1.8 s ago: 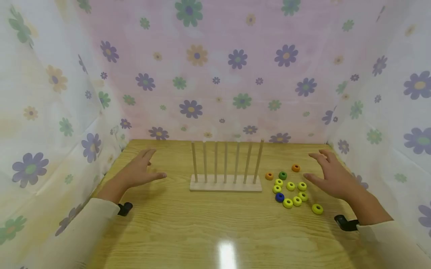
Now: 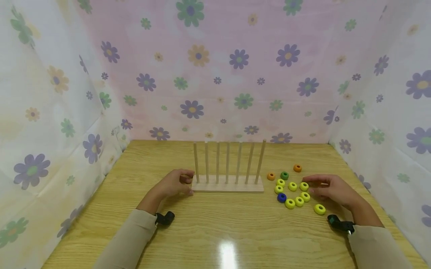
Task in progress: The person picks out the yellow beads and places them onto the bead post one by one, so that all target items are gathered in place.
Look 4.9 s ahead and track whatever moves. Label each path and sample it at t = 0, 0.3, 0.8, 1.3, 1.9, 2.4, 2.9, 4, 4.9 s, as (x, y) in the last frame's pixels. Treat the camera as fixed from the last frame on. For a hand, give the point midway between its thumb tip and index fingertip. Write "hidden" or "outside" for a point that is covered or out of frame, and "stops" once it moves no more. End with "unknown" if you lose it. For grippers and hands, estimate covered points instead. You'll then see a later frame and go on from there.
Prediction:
yellow bead: (304, 186) (304, 186) (305, 186) (302, 180) (291, 165) (282, 159) (278, 153) (256, 139) (229, 135)
right hand: (310, 185) (310, 185) (309, 185) (308, 180) (296, 165) (288, 159) (284, 154) (260, 140) (233, 138)

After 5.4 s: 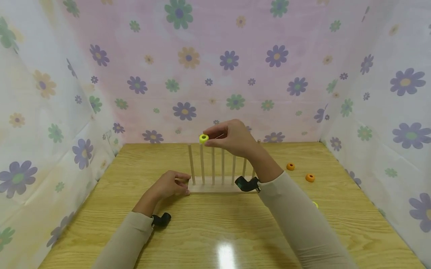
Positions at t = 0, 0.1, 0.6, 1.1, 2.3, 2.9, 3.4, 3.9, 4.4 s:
yellow bead: (204, 138) (201, 139) (191, 140) (188, 140) (189, 143) (189, 145) (189, 147) (194, 183) (194, 183)
right hand: (208, 140) (205, 141) (194, 141) (192, 141) (193, 145) (193, 147) (193, 148) (193, 147) (192, 144)

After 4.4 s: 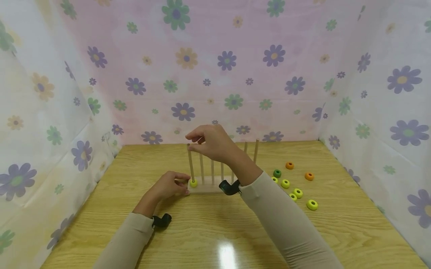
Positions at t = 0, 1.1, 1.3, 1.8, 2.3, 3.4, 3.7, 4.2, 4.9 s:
right hand: (190, 145) (219, 148) (226, 150) (241, 156) (255, 163) (282, 169) (287, 172) (291, 178) (291, 178)

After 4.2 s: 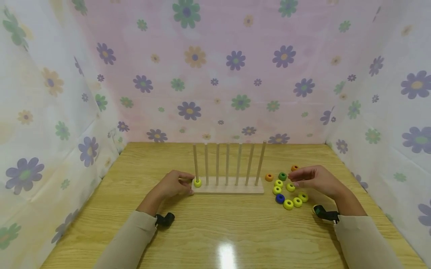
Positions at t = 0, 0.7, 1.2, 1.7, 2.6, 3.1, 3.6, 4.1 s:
yellow bead: (291, 188) (291, 188) (290, 187) (291, 186) (290, 181) (289, 178) (288, 172) (284, 165)
right hand: (297, 181) (297, 182) (295, 185) (294, 186) (294, 181) (293, 179) (292, 173) (287, 166)

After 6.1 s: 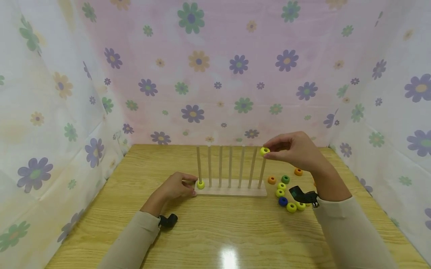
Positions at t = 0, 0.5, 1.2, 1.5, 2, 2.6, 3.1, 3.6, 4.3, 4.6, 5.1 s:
yellow bead: (265, 152) (258, 149) (247, 147) (243, 147) (236, 146) (226, 145) (217, 147) (209, 148) (203, 146) (200, 145) (198, 144)
right hand: (269, 153) (263, 150) (250, 149) (247, 149) (239, 148) (229, 146) (220, 148) (212, 149) (206, 148) (203, 147) (202, 146)

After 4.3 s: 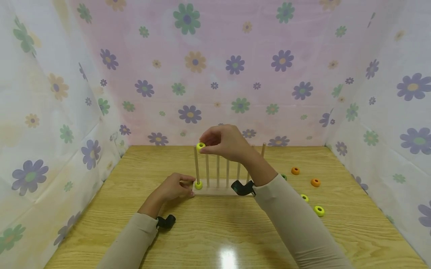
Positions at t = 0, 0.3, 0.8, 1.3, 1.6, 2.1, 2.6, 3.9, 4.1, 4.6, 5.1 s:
yellow bead: (201, 146) (198, 145) (196, 144) (194, 144) (195, 144) (194, 146) (195, 149) (198, 181) stops

